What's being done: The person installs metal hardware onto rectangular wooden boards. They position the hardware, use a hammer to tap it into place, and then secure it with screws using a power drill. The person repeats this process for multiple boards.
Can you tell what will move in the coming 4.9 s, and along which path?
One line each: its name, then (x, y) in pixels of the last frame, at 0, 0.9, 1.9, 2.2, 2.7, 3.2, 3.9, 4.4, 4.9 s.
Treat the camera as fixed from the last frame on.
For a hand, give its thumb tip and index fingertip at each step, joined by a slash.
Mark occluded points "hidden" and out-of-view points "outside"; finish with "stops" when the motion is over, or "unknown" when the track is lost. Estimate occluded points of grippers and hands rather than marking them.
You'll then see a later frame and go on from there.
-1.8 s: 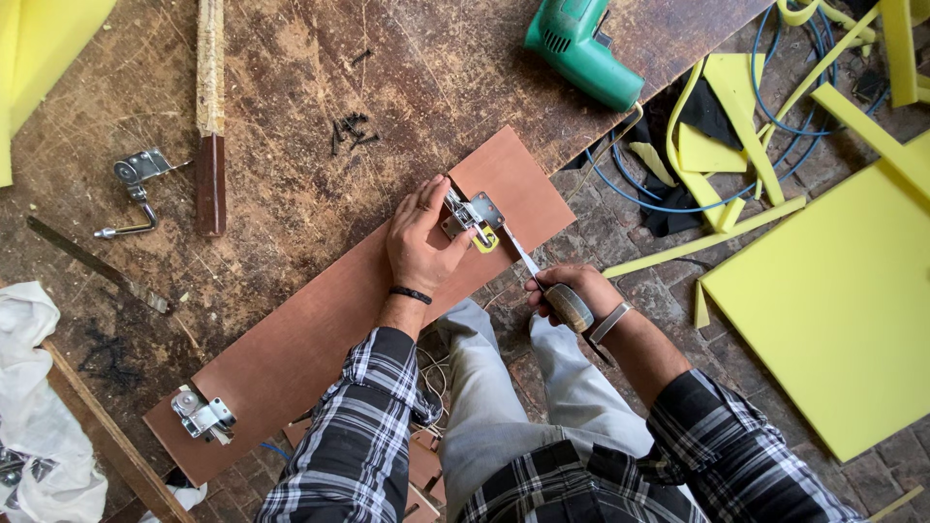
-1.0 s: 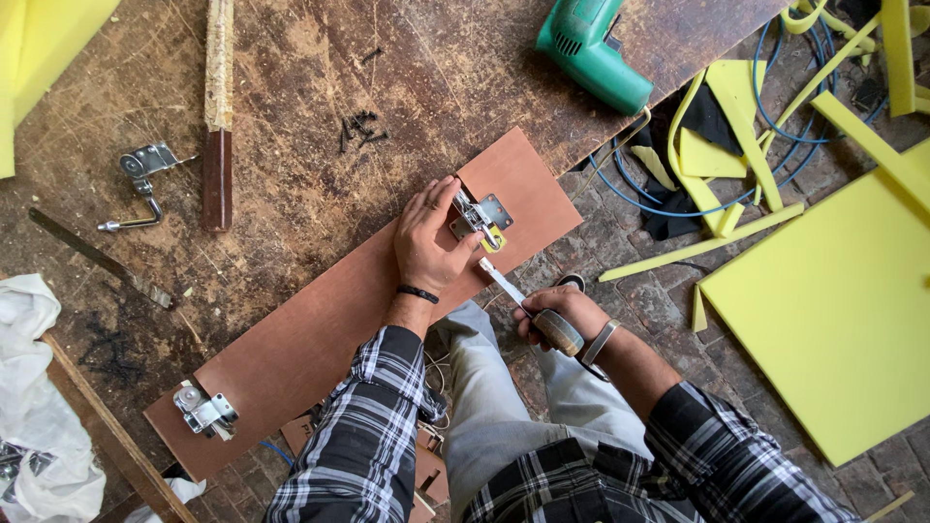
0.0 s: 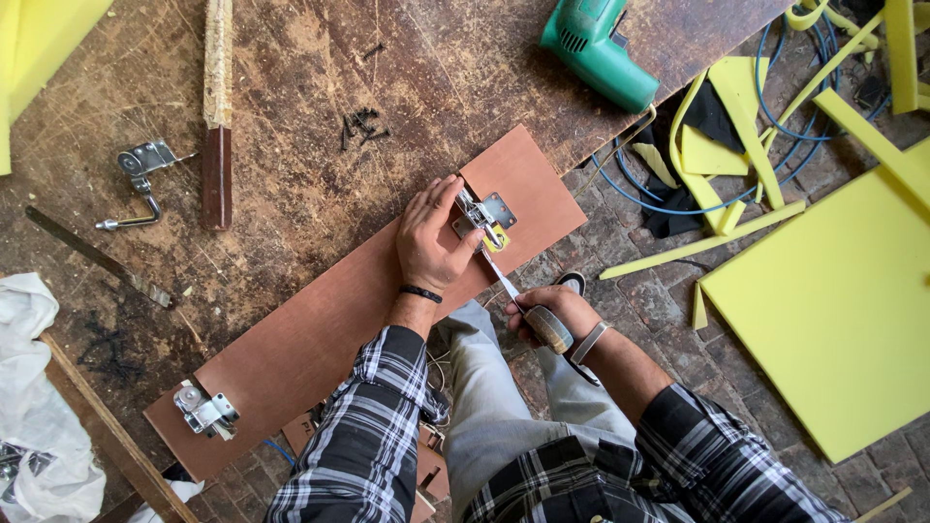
cream tape measure: (548, 328) (452, 268) (278, 160) stops
green power drill: (593, 44) (593, 44) (632, 124) (618, 193) (625, 195) (617, 193) (634, 226) (624, 235) (615, 240)
small black screw: hidden hidden hidden (472, 162) (480, 178) (487, 183) (507, 212) (505, 218) (500, 219)
left hand: (479, 228)/(457, 179) (429, 236)/(449, 222) (425, 162)/(431, 149) (452, 160)/(458, 158) (462, 170)/(475, 175) (475, 200)/(454, 185) (484, 206)/(459, 177) stops
right hand: (523, 296)/(512, 312) (436, 221)/(428, 199) (669, 194)/(667, 176) (664, 260)/(656, 240) (681, 258)/(671, 236) (672, 246)/(702, 235) (693, 283)/(714, 264) (682, 289)/(705, 269) (670, 298)/(688, 266)

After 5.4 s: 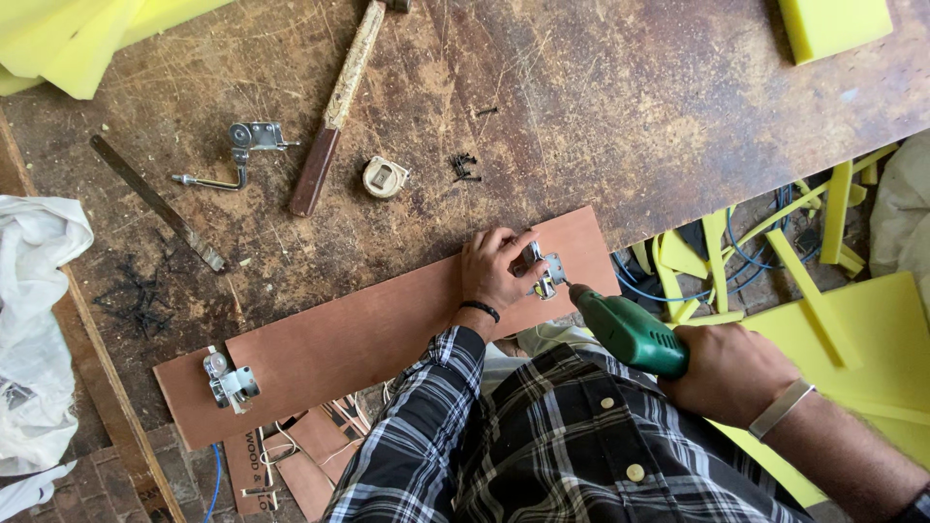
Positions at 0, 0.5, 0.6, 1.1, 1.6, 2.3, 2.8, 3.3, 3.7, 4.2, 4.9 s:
green power drill: (632, 334) (636, 323) (639, 312) (632, 333) (630, 322) (639, 329) (610, 373) (596, 411) (598, 412) (595, 424) (574, 409)
small black screw: hidden hidden hidden hidden hidden hidden hidden (511, 300) (518, 312) (514, 332) (524, 314)
left hand: (546, 265)/(533, 237) (545, 262)/(533, 237) (544, 262)/(534, 236) (544, 263)/(533, 240) (543, 262)/(535, 240) (536, 254)/(525, 223) (472, 200)/(474, 181) (503, 293)/(508, 291) (512, 298)/(518, 305) (517, 316)/(517, 325) (521, 317)/(535, 318)
right hand: (661, 381)/(672, 367) (690, 359)/(685, 345) (687, 340)/(692, 333) (686, 372)/(683, 353) (675, 359)/(675, 342) (659, 389)/(671, 375) (610, 431)/(628, 429) (592, 480)/(595, 460) (597, 482)/(591, 451) (595, 487)/(604, 479) (569, 467)/(586, 449)

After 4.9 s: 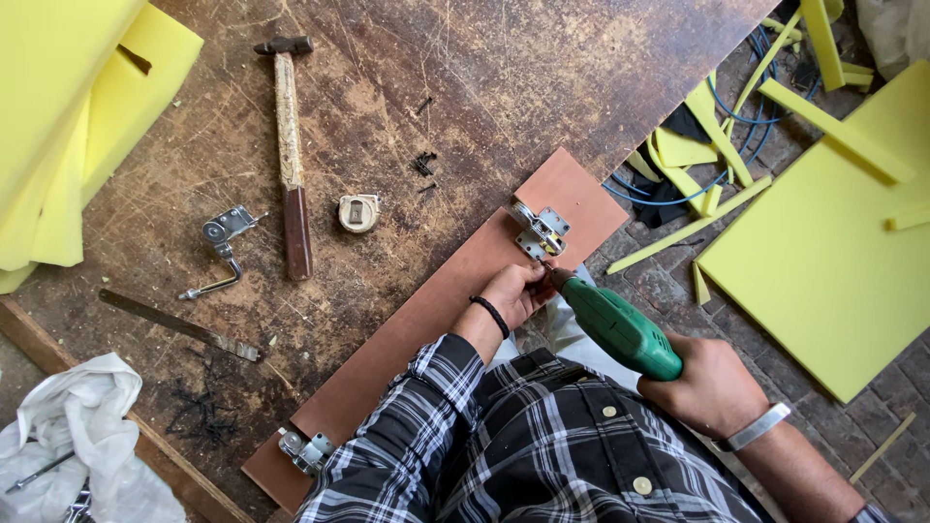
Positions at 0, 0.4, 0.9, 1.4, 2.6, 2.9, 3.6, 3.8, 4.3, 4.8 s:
green power drill: (622, 328) (602, 323) (593, 302) (592, 287) (673, 276) (669, 253) (644, 229) (633, 230) (616, 218) (628, 213)
small black screw: hidden hidden hidden hidden (552, 238) (553, 220) (555, 211) (550, 210) (541, 207) hidden
left hand: (541, 267)/(554, 263) (484, 247)/(480, 258) (482, 256)/(483, 255) (479, 254)/(482, 254) (544, 236)/(548, 233) (546, 220)/(562, 217) (542, 212)/(558, 208) (533, 201)/(545, 182) (527, 209)/(517, 179) (429, 164)/(413, 156)
right hand: (640, 384)/(650, 360) (622, 377)/(643, 361) (635, 343)/(641, 334) (630, 320)/(644, 313) (707, 343)/(686, 316) (693, 308)/(703, 309) (677, 280)/(697, 279) (667, 278)/(681, 262) (665, 256)/(671, 234) (663, 265)/(677, 234)

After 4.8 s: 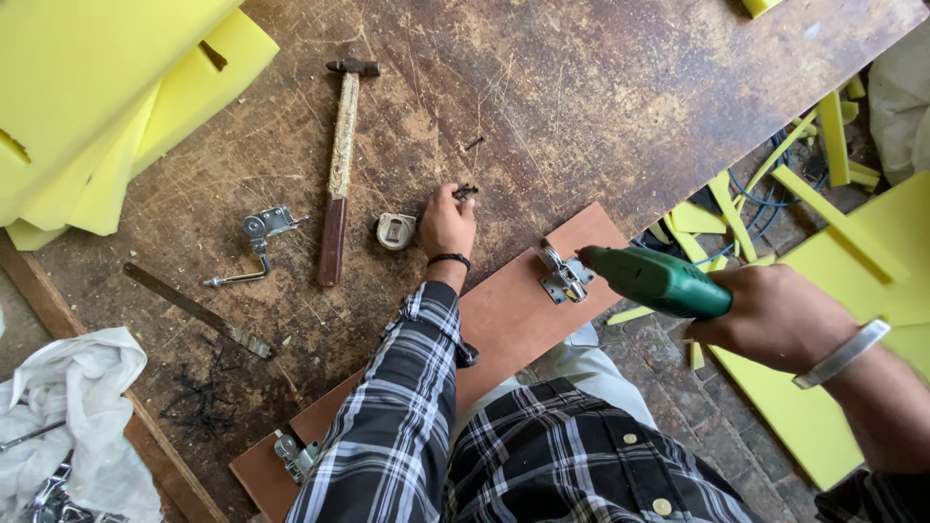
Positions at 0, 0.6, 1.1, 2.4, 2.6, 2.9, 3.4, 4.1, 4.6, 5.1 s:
green power drill: (661, 282) (654, 330) (651, 338) (603, 279) (601, 282) (598, 286) (616, 302) (614, 307) (625, 321) (626, 326)
left hand: (469, 200)/(455, 191) (526, 267)/(537, 268) (532, 281)/(544, 280) (530, 267)/(538, 263) (512, 264)/(520, 262) (522, 270)/(525, 254) (541, 345)/(547, 325) (545, 348)/(545, 340) stops
right hand: (690, 336)/(704, 309) (680, 399)/(669, 381) (672, 399)/(669, 391) (639, 316)/(661, 316) (641, 317)/(667, 302) (646, 318)/(659, 300) (656, 331)/(679, 323) (662, 328)/(680, 314) (678, 341)/(687, 333) (669, 359)/(681, 342)

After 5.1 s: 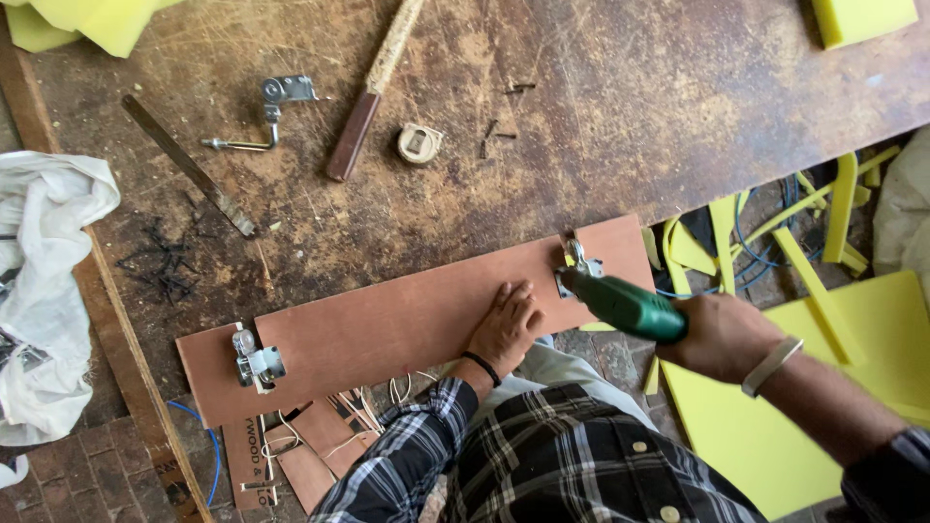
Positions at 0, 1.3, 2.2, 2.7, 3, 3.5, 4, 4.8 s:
reddish-brown plywood board: (417, 321) (417, 321) (418, 308) (401, 256) (414, 253) (394, 249) (370, 233) (367, 230)
green power drill: (628, 307) (672, 303) (716, 176) (648, 110) (655, 100) stops
wooden-handled hammer: (382, 68) (382, 68) (382, 68) (382, 68) (382, 68) (453, 5) (641, 251) (621, 237)
chrome hinge bracket: (577, 266) (577, 266) (578, 255) (565, 187) (562, 184) (557, 180) (553, 175) (539, 161)
left hand: (530, 325)/(534, 314) (517, 327)/(534, 310) (516, 319)/(535, 298) (488, 223)/(481, 221) (497, 214)/(493, 222) (486, 207)/(476, 189) (457, 186)/(457, 158) (447, 178)/(446, 152)
right hand: (658, 350)/(673, 339) (711, 343)/(719, 333) (744, 224)/(752, 205) (620, 53)/(614, 53) (321, 113)/(344, 91) (465, 65)/(497, 10) (629, 282)/(637, 269) (628, 242)/(620, 275)

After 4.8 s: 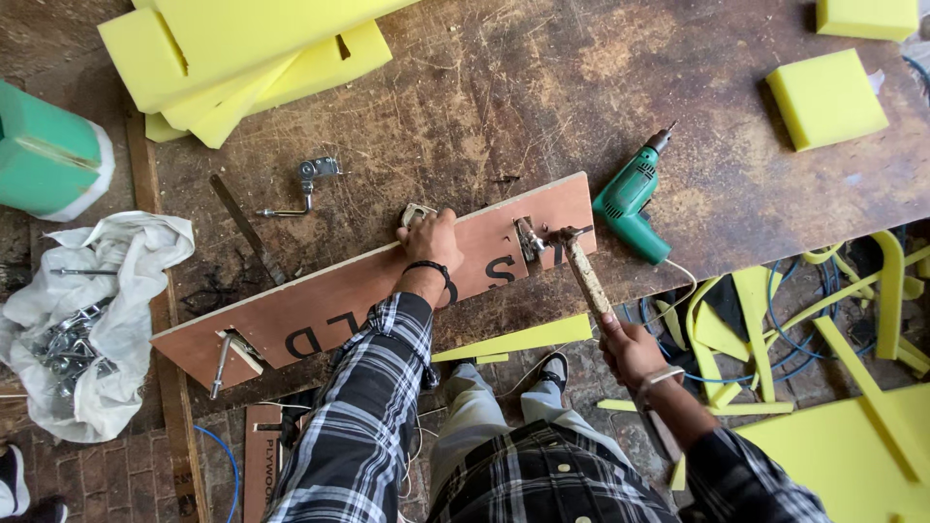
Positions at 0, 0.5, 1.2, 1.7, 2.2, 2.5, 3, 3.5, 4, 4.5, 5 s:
reddish-brown plywood board: (381, 289) (385, 288) (385, 287) (383, 286) (386, 287) (385, 286) (385, 287) (384, 286) (385, 275) (374, 291) (391, 321)
wooden-handled hammer: (602, 312) (627, 321) (608, 329) (554, 322) (558, 314) (562, 327) (563, 311) (567, 328) (596, 329) (683, 221) (690, 153)
chrome hinge bracket: (529, 240) (532, 240) (530, 235) (531, 231) (534, 232) (533, 232) (533, 230) (532, 230) (517, 217) (523, 232) (538, 271)
left hand: (448, 250)/(450, 229) (450, 248)/(452, 227) (449, 247)/(449, 225) (453, 244)/(450, 220) (453, 244)/(450, 220) (453, 246)/(450, 221) (451, 243)/(448, 220) (449, 246)/(448, 223) (452, 238)/(444, 194) (454, 257)/(446, 215) (461, 296)/(466, 288)
right hand: (605, 317)/(601, 348) (626, 332)/(612, 353) (614, 345)/(601, 362) (560, 339)/(560, 355) (564, 326)/(569, 364) (573, 341)/(583, 379) (574, 330)/(576, 364) (569, 337)/(575, 365) (603, 345)/(600, 369) (673, 258)/(692, 240) (662, 191)/(669, 179)

